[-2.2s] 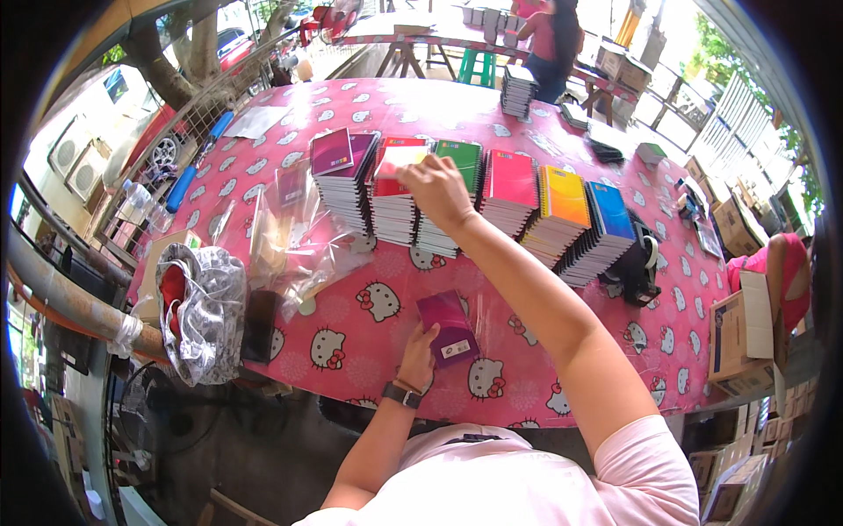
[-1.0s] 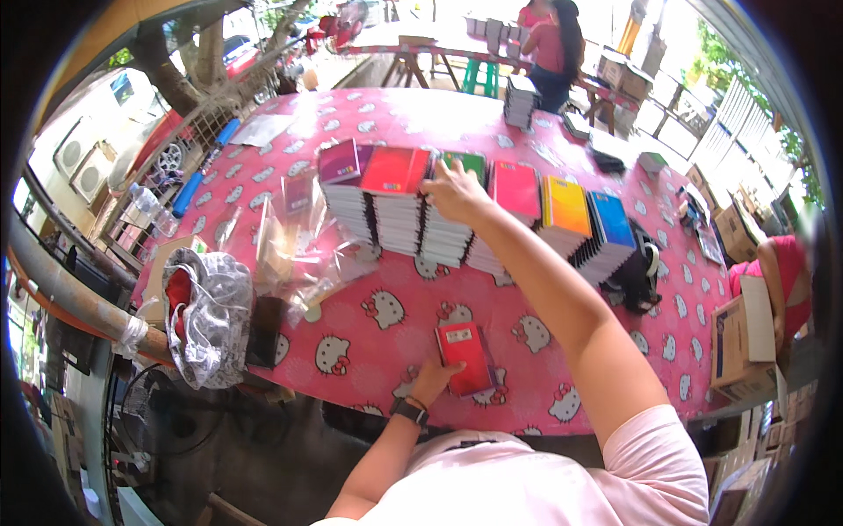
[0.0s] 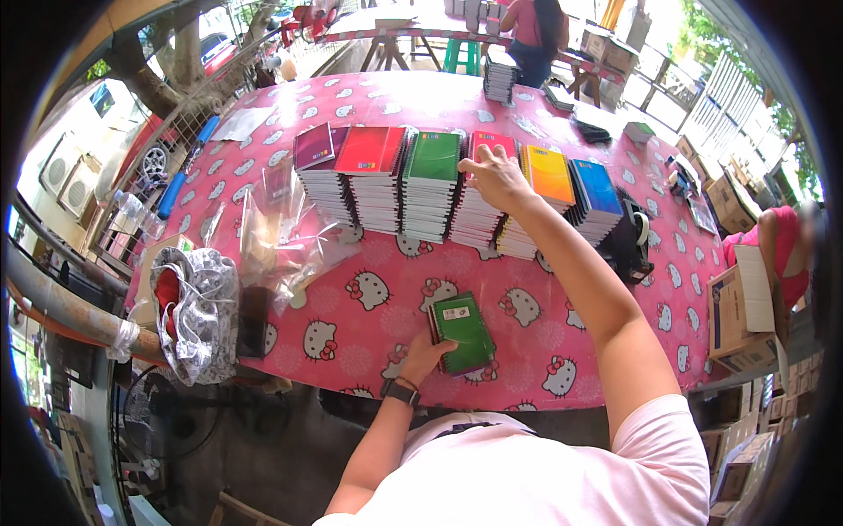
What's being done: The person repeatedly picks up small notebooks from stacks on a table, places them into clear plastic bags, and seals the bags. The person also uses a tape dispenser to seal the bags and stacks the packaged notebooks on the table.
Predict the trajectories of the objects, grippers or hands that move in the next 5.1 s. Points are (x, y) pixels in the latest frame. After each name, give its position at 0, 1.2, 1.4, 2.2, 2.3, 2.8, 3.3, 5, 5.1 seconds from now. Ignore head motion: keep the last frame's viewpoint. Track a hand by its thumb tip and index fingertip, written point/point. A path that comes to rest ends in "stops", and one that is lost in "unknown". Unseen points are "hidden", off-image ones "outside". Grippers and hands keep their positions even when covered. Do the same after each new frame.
green spiral notebook: (462, 333) (439, 317) (437, 315) (436, 319) (441, 318) (436, 318) (439, 317) hidden hidden
pink spiral notebook: (493, 150) (466, 339) (464, 338) (460, 369) (464, 371) (463, 371) hidden hidden hidden
yellow spiral notebook: (548, 174) (546, 169) (545, 166) (468, 331) (473, 331) (470, 331) (475, 296) hidden hidden
blue spiral notebook: (597, 187) (597, 187) (597, 187) (597, 187) (594, 181) (604, 193) (474, 339) hidden hidden
left hand: (454, 342)/(450, 329) (456, 336)/(449, 331) (454, 335)/(447, 333) (454, 339)/(443, 323) (456, 338)/(446, 321) (453, 338)/(443, 323) (457, 340)/(446, 319) (482, 336)/(476, 308) (482, 330)/(476, 309)
right hand: (471, 181)/(463, 171) (524, 199)/(516, 182) (522, 191)/(517, 181) (532, 220)/(530, 206) (579, 205)/(587, 190) (641, 187)/(628, 169) (492, 304)/(500, 282) (511, 336)/(530, 305) (522, 331)/(540, 309)

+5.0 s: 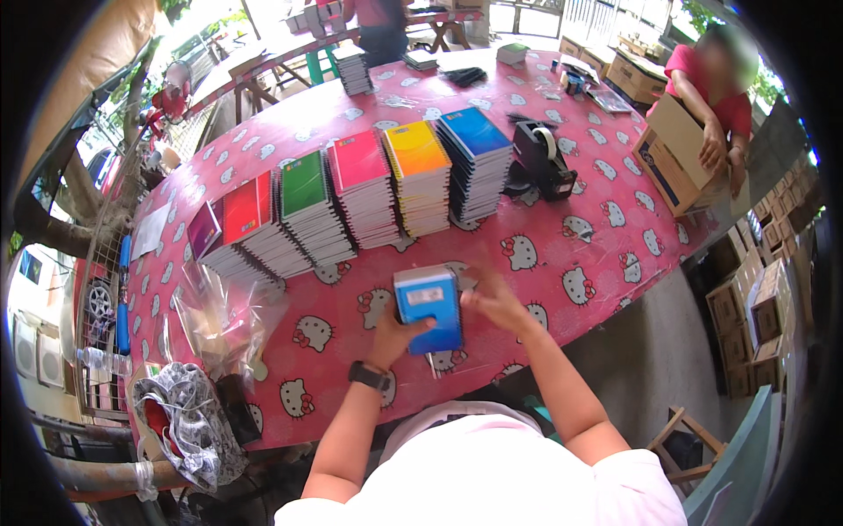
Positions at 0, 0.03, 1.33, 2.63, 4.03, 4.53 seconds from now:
bundle of small spiral notebooks: (429, 312) (427, 310) (423, 305) stops
clear plastic wrapper: (445, 358) (445, 358) (448, 331) (425, 318) (422, 310) (415, 311)
left hand: (432, 321)/(417, 297) (430, 316)/(418, 297) (430, 310)/(396, 294) (408, 310)/(387, 298) (411, 308)/(390, 299) (395, 311)/(397, 302)
right hand: (461, 307)/(467, 268) (472, 297)/(481, 267) (442, 370)/(437, 363) (421, 317)/(416, 283) (420, 319)/(448, 275) (427, 313)/(431, 277)

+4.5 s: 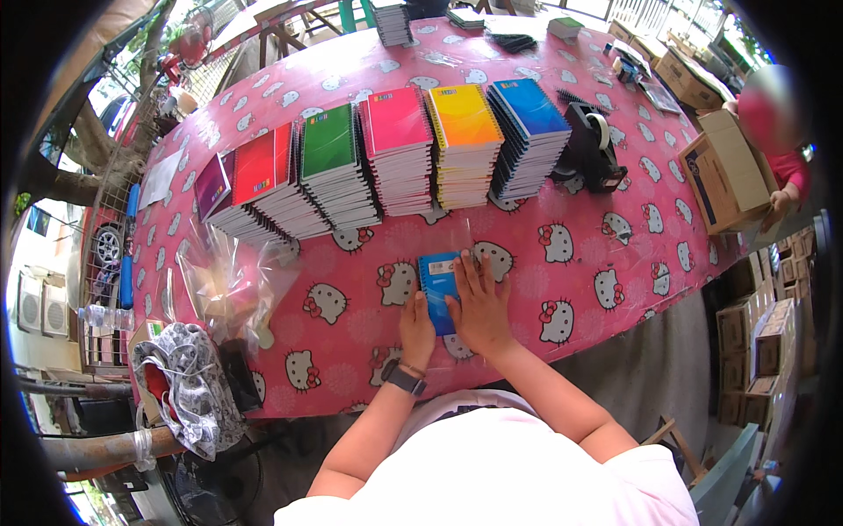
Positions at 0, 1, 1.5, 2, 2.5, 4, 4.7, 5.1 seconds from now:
bundle of small spiral notebooks: (443, 292) (431, 281) (437, 262) (420, 272) (433, 295) (448, 295) (446, 297) (454, 299)
clear plastic wrapper: (447, 310) (432, 299) (427, 291) (423, 285) (436, 309) (451, 318) (449, 321) (455, 319)
piece of clear tape: hidden hidden hidden hidden hidden hidden (614, 192) (454, 266)
left hand: (417, 292)/(419, 280) (371, 293)/(370, 282) (543, 350)/(555, 335) (499, 313)/(509, 289) (424, 308)/(426, 280) (450, 315)/(447, 269) (449, 318)/(444, 272) (453, 312)/(449, 263)
right hand: (451, 298)/(461, 261) (423, 304)/(417, 272) (405, 268)/(414, 260) (401, 254)/(406, 254) (413, 271)/(417, 267) (523, 259)/(530, 216) (606, 193)/(612, 188) (453, 277)/(464, 260)

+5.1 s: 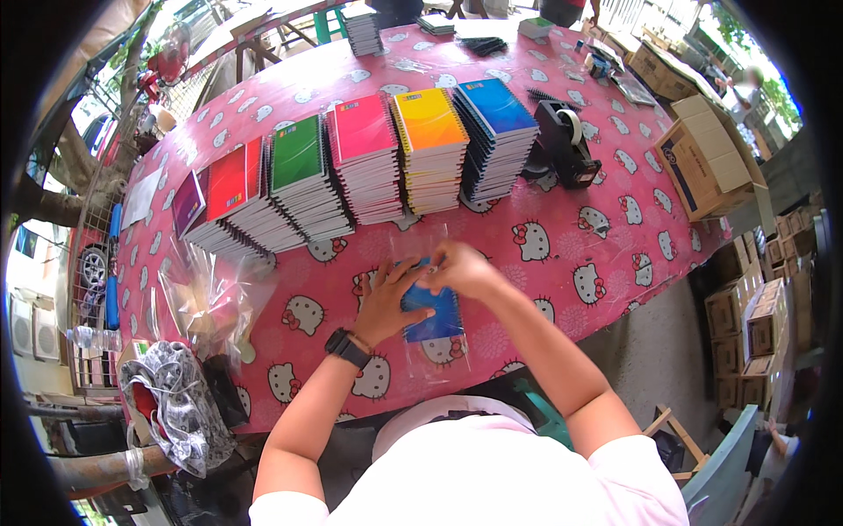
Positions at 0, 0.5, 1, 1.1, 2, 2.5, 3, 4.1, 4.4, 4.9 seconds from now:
bundle of small spiral notebooks: (431, 304) (430, 298) (423, 283) (422, 294) (419, 288) (427, 298) (424, 292) (421, 304) (424, 301) (431, 297)
clear plastic wrapper: (433, 323) (432, 315) (423, 264) (422, 275) (419, 276) (423, 284) (422, 277) (417, 289) (421, 287) (428, 288)
piece of clear tape: hidden hidden hidden hidden hidden hidden hidden (577, 151) (584, 181) (418, 265)
left hand: (430, 317)/(424, 268) (408, 337)/(392, 294) (420, 326)/(408, 274) (428, 332)/(408, 276) (404, 316)/(379, 268) (408, 327)/(409, 325) (387, 337)/(410, 299) (404, 348)/(421, 315) (417, 351)/(430, 310) (416, 354)/(440, 305)
right hand: (427, 282)/(439, 264) (466, 327)/(466, 284) (437, 323)/(450, 261) (432, 335)/(442, 264) (434, 299)/(440, 260) (447, 329)/(437, 304) (456, 337)/(416, 313) (578, 153)/(583, 158) (577, 177)/(577, 187) (424, 265)/(445, 270)

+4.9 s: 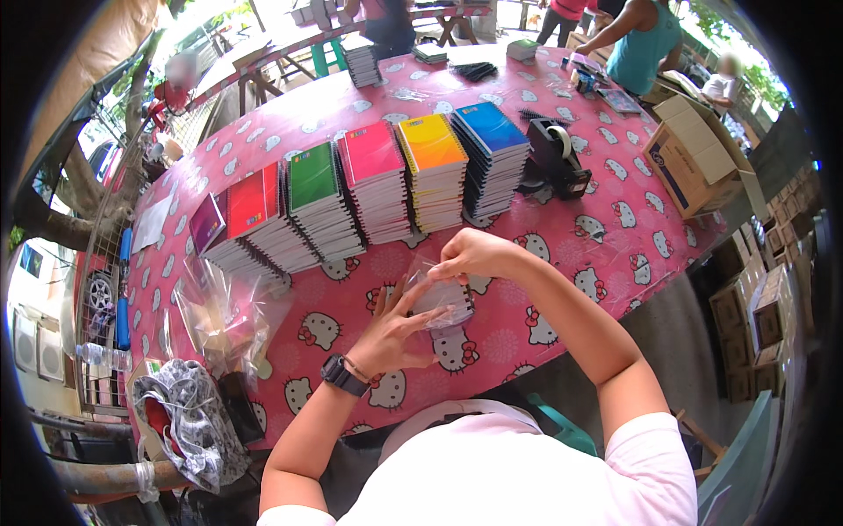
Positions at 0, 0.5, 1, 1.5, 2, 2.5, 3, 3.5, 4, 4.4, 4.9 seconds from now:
bundle of small spiral notebooks: (441, 305) (446, 302) (436, 299) (441, 310) (437, 307) (443, 316) (439, 319) (434, 322) (444, 316) (433, 316) (474, 281)
clear plastic wrapper: (439, 297) (446, 292) (432, 289) (439, 302) (437, 302) (443, 313) (439, 316) (434, 319) (443, 314) (433, 313) (502, 274)
piece of clear tape: hidden hidden hidden hidden hidden hidden (581, 175) (536, 207) (434, 290) hidden hidden
left hand: (430, 361)/(451, 312) (436, 340)/(443, 296) (444, 325)/(415, 270) (440, 322)/(437, 310) (435, 307)/(400, 279) (461, 339)/(445, 304) (460, 350)/(443, 307) (458, 352)/(440, 308) (461, 356)/(448, 298) (448, 357)/(436, 299) (485, 321)/(444, 261)
right hand: (433, 276)/(453, 280) (482, 297)/(489, 281) (445, 282)/(445, 278) (448, 334)/(443, 299) (445, 315)/(456, 306) (441, 295)/(440, 290) (579, 173)/(584, 176) (538, 203)/(541, 213) (434, 301)/(442, 282) (447, 297)/(451, 294) (502, 322)/(496, 283)

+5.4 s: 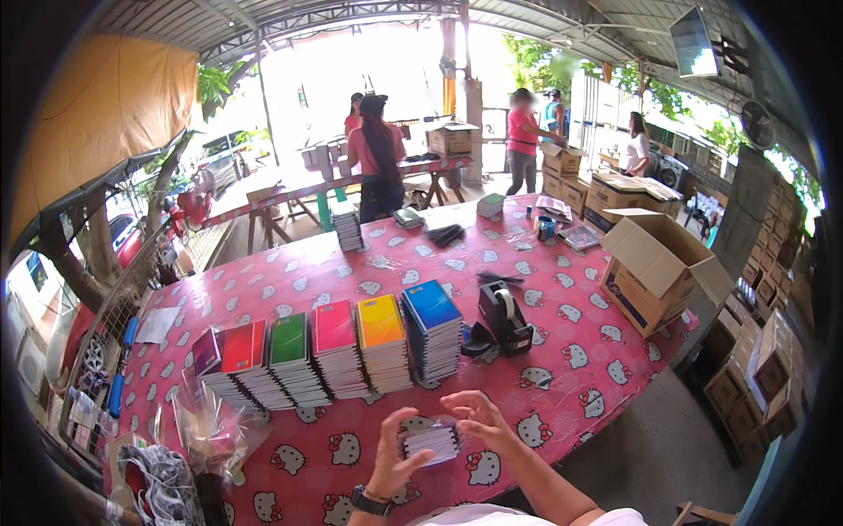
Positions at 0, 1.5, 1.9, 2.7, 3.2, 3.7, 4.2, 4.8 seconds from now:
piece of clear tape: hidden hidden (524, 325) (423, 430) hidden hidden hidden hidden
left hand: (432, 454)/(405, 412) (429, 484)/(441, 448) (428, 483)/(441, 451) (430, 484)/(443, 448) (419, 433)/(416, 419) (427, 430)/(429, 422) (421, 431)/(420, 421) (423, 415)/(419, 410)
right hand: (460, 431)/(453, 400) (457, 477)/(427, 463) (526, 325)/(531, 325) (428, 431)/(446, 430) (460, 439)/(464, 411) (447, 447)/(450, 415) (444, 447)/(446, 419) (444, 447)/(445, 420)

